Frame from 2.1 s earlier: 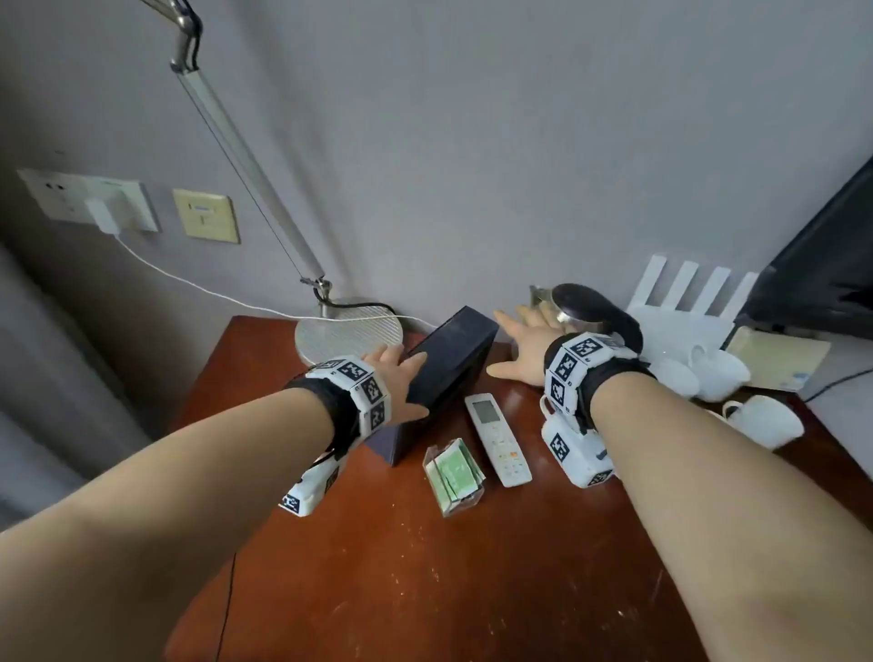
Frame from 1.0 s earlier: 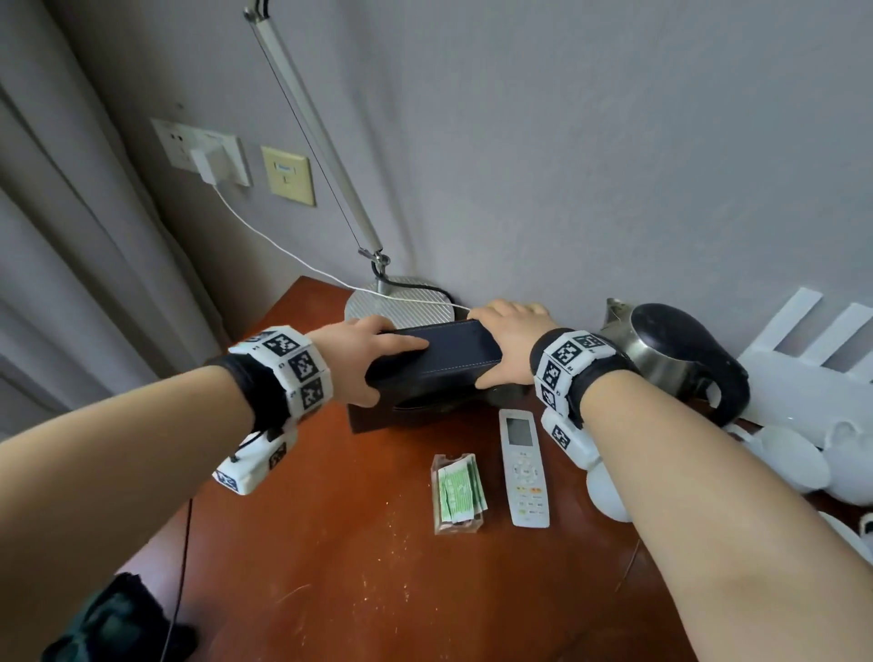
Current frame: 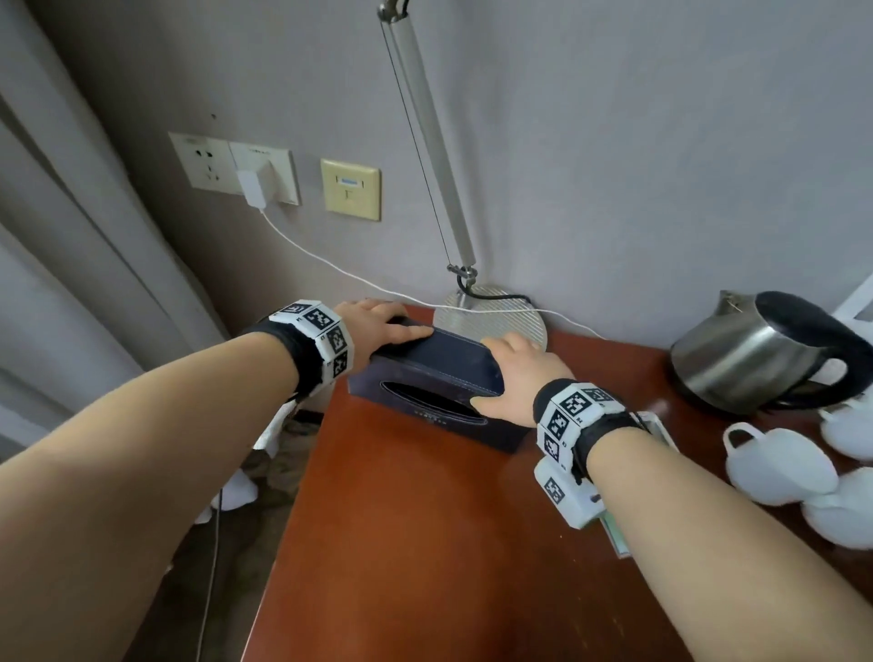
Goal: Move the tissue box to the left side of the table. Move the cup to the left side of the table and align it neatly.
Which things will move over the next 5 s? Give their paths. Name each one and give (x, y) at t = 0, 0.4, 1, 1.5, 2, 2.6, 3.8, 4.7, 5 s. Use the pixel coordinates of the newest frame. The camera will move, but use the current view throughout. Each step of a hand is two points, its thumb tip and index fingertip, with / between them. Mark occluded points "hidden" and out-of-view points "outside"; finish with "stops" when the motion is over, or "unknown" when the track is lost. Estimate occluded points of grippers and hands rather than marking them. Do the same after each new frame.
dark blue tissue box: (436, 385) (446, 377) (427, 353) (421, 347) stops
white cup: (780, 465) (780, 465) (780, 465) (780, 465) (780, 465) (780, 465) (781, 480) (369, 504) (376, 491)
white cup: (844, 509) (844, 509) (844, 509) (844, 509) (844, 509) (844, 509) outside (497, 494) (458, 475)
left hand: (368, 358)/(430, 323) (362, 376)/(439, 343) (347, 353)/(414, 307) (445, 394)/(458, 328) (633, 449)/(647, 378) (793, 496)/(791, 425) (756, 507)/(775, 422) (340, 538)/(387, 443) (348, 521)/(394, 434)
right hand: (470, 398)/(481, 340) (518, 413)/(491, 360) (487, 386)/(461, 345) (505, 422)/(499, 360) (729, 477)/(728, 403) outside/(840, 450) (870, 545)/(856, 458) (493, 521)/(507, 439) (447, 495)/(479, 424)

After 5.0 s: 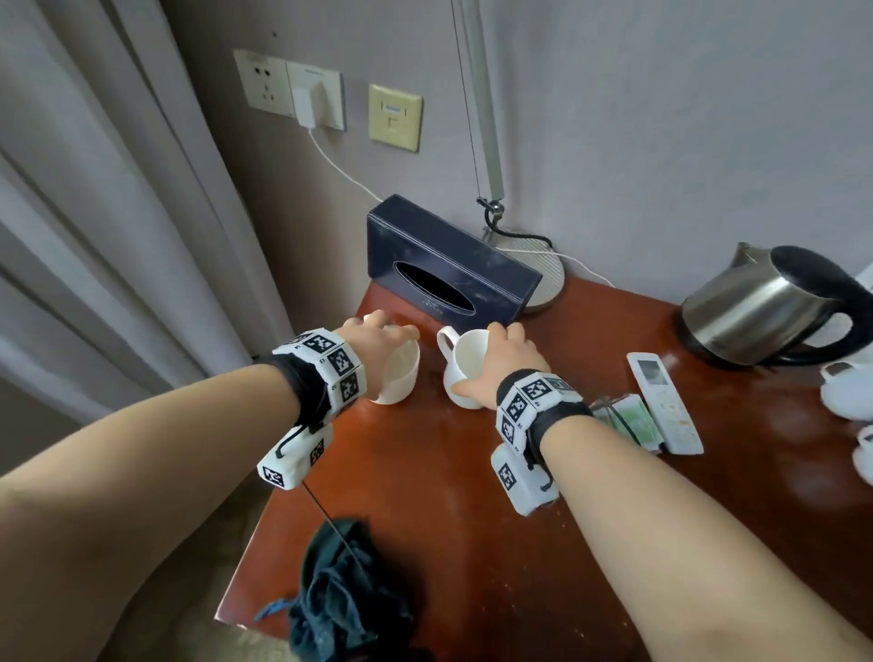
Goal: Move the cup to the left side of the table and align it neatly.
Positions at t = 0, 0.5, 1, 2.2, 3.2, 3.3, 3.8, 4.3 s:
white cup: (396, 369) (407, 335) (401, 324) (387, 316) stops
white cup: (468, 366) (469, 361) (448, 338) (453, 329) stops
left hand: (369, 393)/(414, 331) (392, 357)/(420, 299) (387, 341)/(406, 283) (631, 393)/(649, 301) outside outside outside outside
right hand: (456, 384)/(491, 332) (485, 383)/(471, 318) (450, 356)/(464, 293) (665, 410)/(689, 326) outside outside outside outside

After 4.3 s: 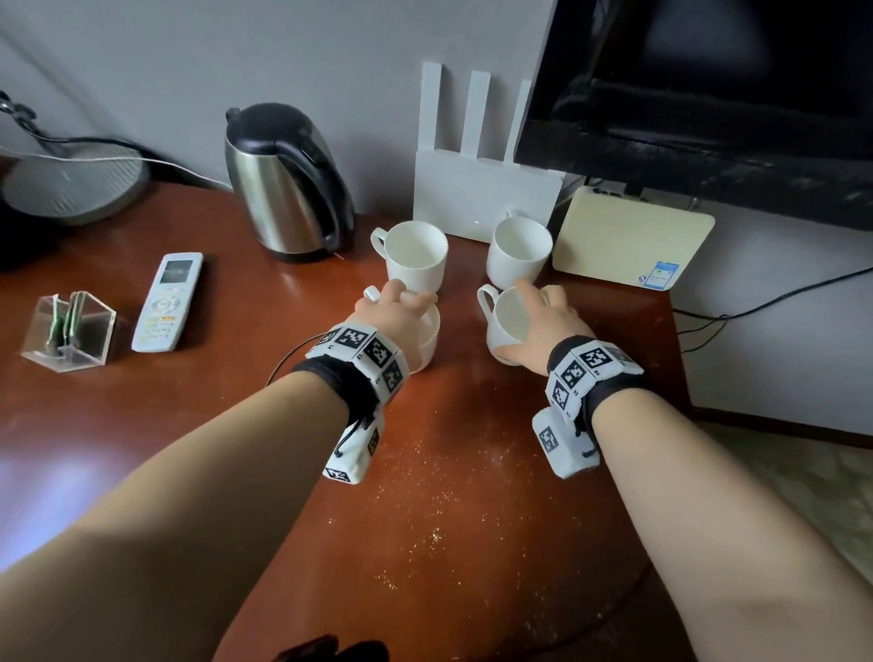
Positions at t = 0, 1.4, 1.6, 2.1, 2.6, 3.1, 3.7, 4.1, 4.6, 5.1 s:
white cup: (417, 334) outside outside outside outside outside outside outside stops
white cup: (509, 325) outside outside outside outside outside outside outside stops
left hand: (401, 359)/(436, 297) outside outside outside outside outside outside outside outside outside/(41, 451)
right hand: (499, 342)/(514, 287) outside outside outside outside outside outside outside outside (82, 611)/(140, 494)

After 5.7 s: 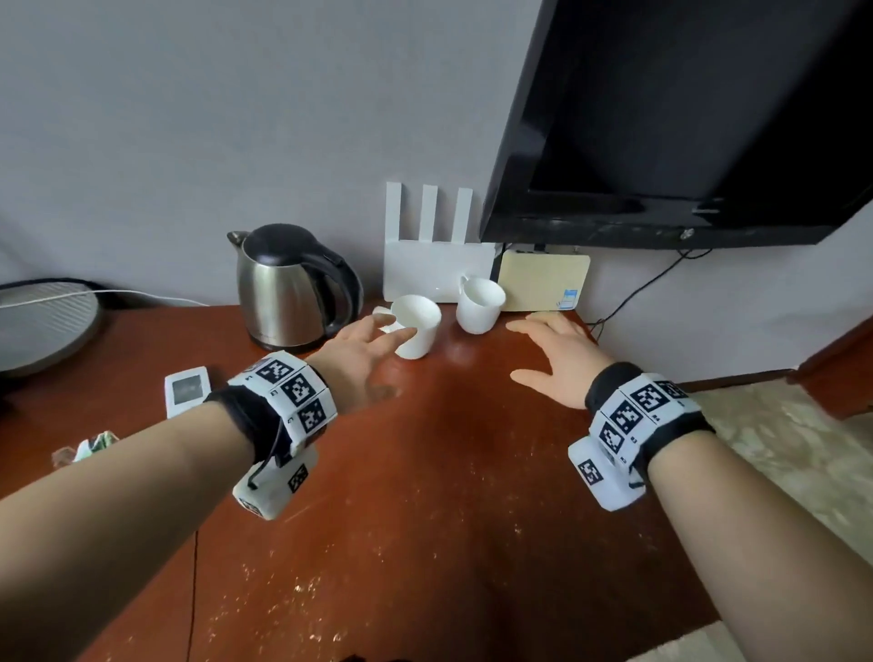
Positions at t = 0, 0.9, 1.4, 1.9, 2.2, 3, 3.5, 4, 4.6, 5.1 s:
white cup: (415, 325) (418, 328) (425, 327) (339, 369) (230, 442) outside outside outside outside outside
white cup: (479, 304) (474, 304) (490, 305) (430, 360) (337, 434) outside outside outside outside outside
left hand: (399, 388)/(413, 321) (429, 338)/(426, 296) (436, 342)/(437, 293) (345, 397)/(363, 312) (234, 500)/(231, 376) outside outside outside outside outside
right hand: (511, 369)/(508, 322) (469, 315)/(469, 278) (484, 323)/(477, 271) (420, 387)/(416, 305) (334, 464)/(303, 351) outside outside outside outside outside

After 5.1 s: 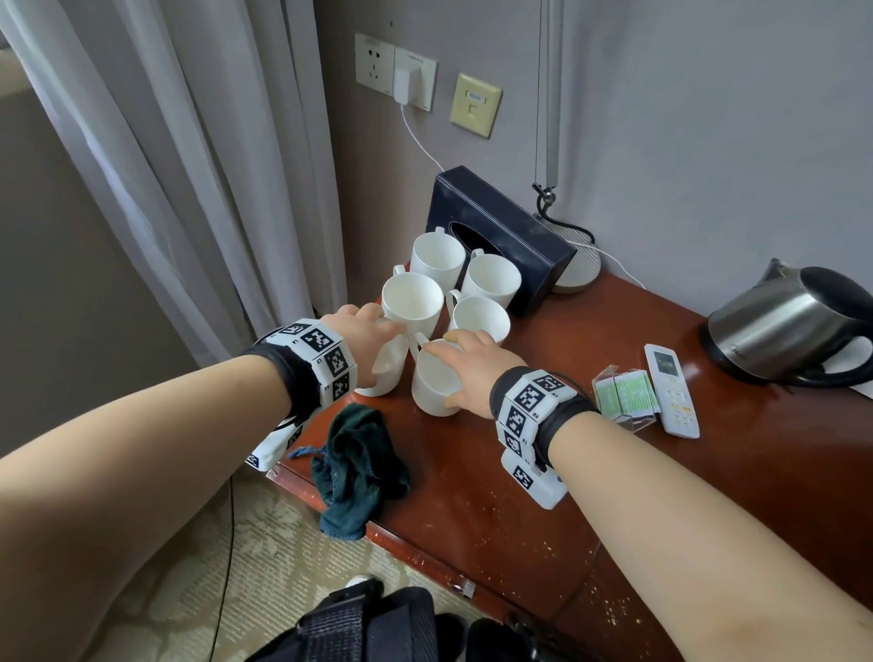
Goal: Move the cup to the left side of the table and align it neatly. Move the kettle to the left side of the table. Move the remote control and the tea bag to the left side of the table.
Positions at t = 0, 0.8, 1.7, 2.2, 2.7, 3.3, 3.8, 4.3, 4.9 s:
white cup: (383, 363) (369, 347) stops
white cup: (436, 381) (438, 363) stops
steel kettle with black handle: (788, 325) (788, 325) (788, 325) (780, 314) (664, 268) (619, 292) (630, 294) stops
clear holder of green tea bags: (625, 397) (625, 397) (625, 397) (625, 397) (625, 397) (625, 397) (625, 397) (625, 397) (554, 396)
left hand: (374, 374)/(405, 320) (633, 453)/(639, 372) (762, 301)/(762, 248) (767, 307)/(780, 258) (669, 269)/(652, 199) (624, 297)/(604, 230) (644, 304)/(638, 226) (646, 420)/(652, 354) (568, 417)/(572, 356)
right hand: (444, 396)/(423, 340) (743, 496)/(727, 430) (870, 347)/outside (856, 330)/(854, 310) (745, 266)/(734, 240) (688, 284)/(678, 262) (697, 303)/(705, 262) (662, 400)/(677, 367) (710, 419)/(697, 378)

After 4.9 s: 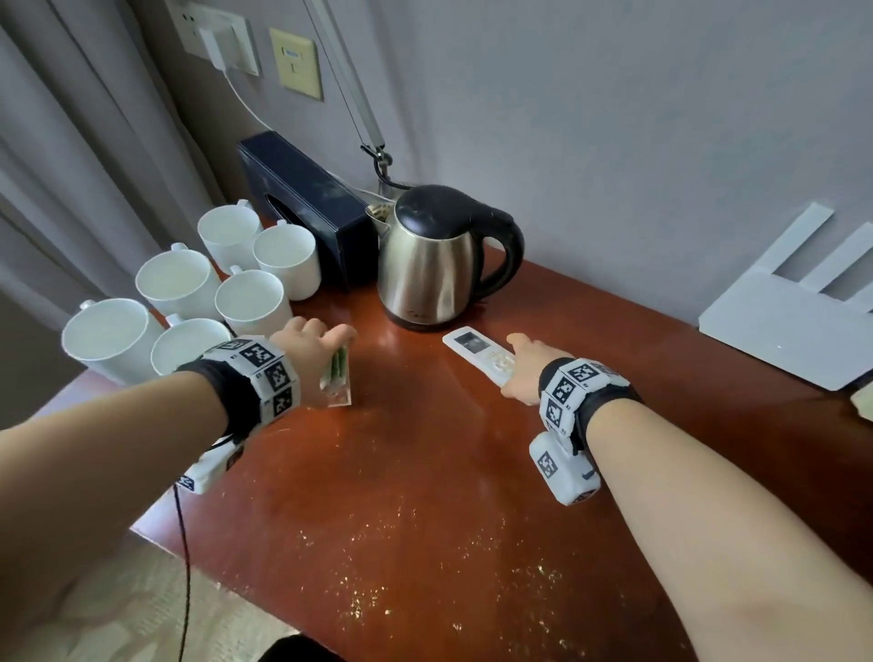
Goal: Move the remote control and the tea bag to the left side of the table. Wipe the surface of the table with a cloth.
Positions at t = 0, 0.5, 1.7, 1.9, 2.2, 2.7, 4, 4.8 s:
white remote control: (484, 356) (398, 336) (350, 319) stops
clear holder of green tea bags: (336, 374) (305, 382) (320, 383) (311, 368) stops
dark teal cloth: (136, 490) (136, 490) (136, 490) (136, 490) (136, 490) (156, 426) (370, 429) (334, 424)
left hand: (335, 396)/(353, 329) (289, 387)/(336, 336) (304, 392)/(354, 330) (290, 386)/(330, 317) (215, 402)/(235, 311) (121, 485)/(116, 418) (204, 490)/(202, 436) (209, 491)/(208, 436)
right hand: (508, 388)/(511, 344) (419, 373)/(414, 331) (388, 352)/(385, 316) (370, 357)/(368, 304) (330, 384)/(334, 319) (248, 483)/(247, 434) (330, 444)/(349, 406) (277, 469)/(297, 416)

